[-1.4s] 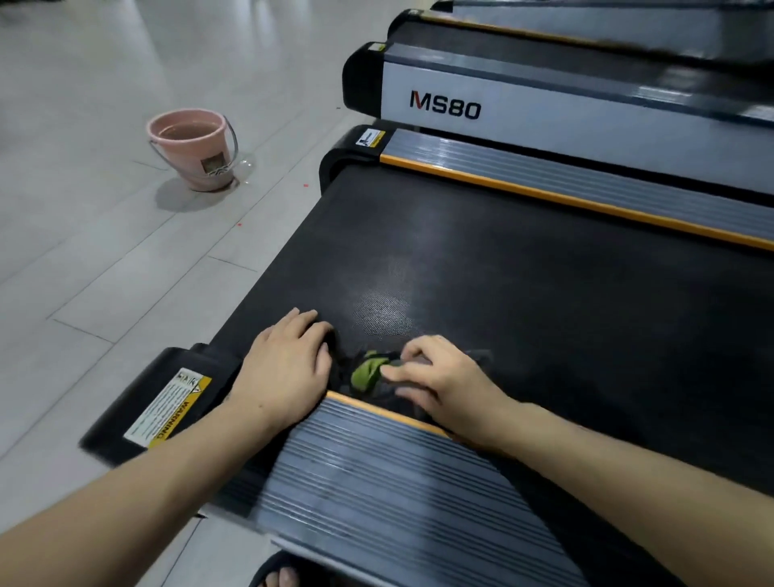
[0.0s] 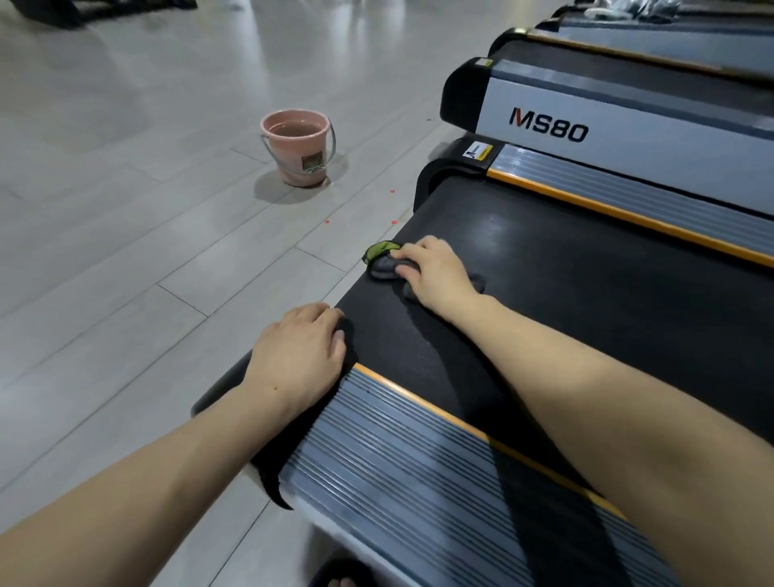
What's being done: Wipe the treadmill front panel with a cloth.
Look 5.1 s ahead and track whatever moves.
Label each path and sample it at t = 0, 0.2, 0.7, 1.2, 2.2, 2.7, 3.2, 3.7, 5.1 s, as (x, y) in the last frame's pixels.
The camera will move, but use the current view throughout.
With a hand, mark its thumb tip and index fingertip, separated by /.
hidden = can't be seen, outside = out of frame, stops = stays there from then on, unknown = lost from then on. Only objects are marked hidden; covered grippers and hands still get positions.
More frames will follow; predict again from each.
dark gray and green cloth: (393, 265) (397, 344) (367, 312) (357, 340) (426, 263) (438, 373) (575, 459) (598, 385) outside
left hand: (337, 328)/(339, 317) (328, 329)/(330, 320) (306, 333)/(304, 333) (307, 336)/(299, 328) (319, 342)/(318, 328) (340, 341)/(339, 330) (405, 371)/(399, 353) (518, 410)/(488, 393) outside
right hand: (398, 263)/(395, 252) (411, 346)/(397, 332) (382, 312)/(371, 300) (374, 339)/(357, 329) (433, 267)/(428, 255) (451, 371)/(437, 356) (597, 471)/(574, 452) (616, 401)/(608, 381) outside

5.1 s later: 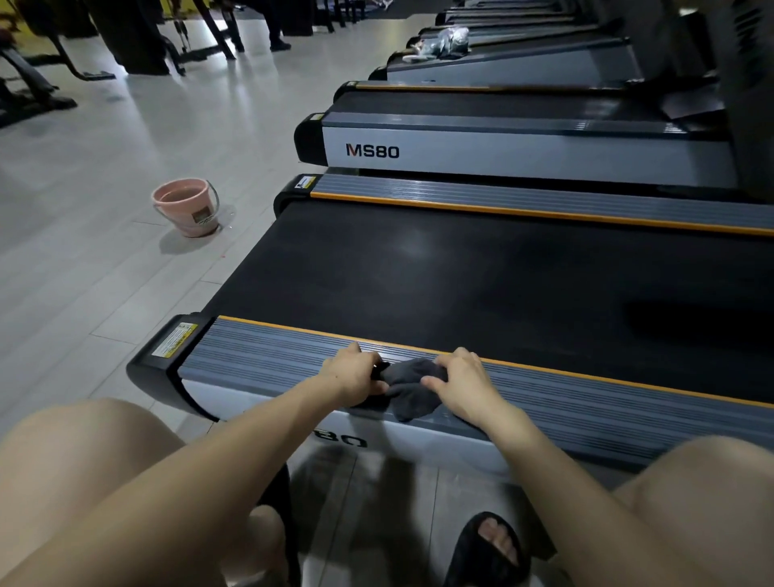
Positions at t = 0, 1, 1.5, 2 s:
dark gray and green cloth: (410, 386) (331, 383) (267, 375) (276, 360)
left hand: (387, 385)/(376, 363) (286, 379)/(287, 370) (225, 340)/(240, 336) (243, 320)/(264, 315)
right hand: (423, 378)/(432, 373) (349, 356)/(350, 332) (297, 353)/(293, 331) (315, 340)/(314, 318)

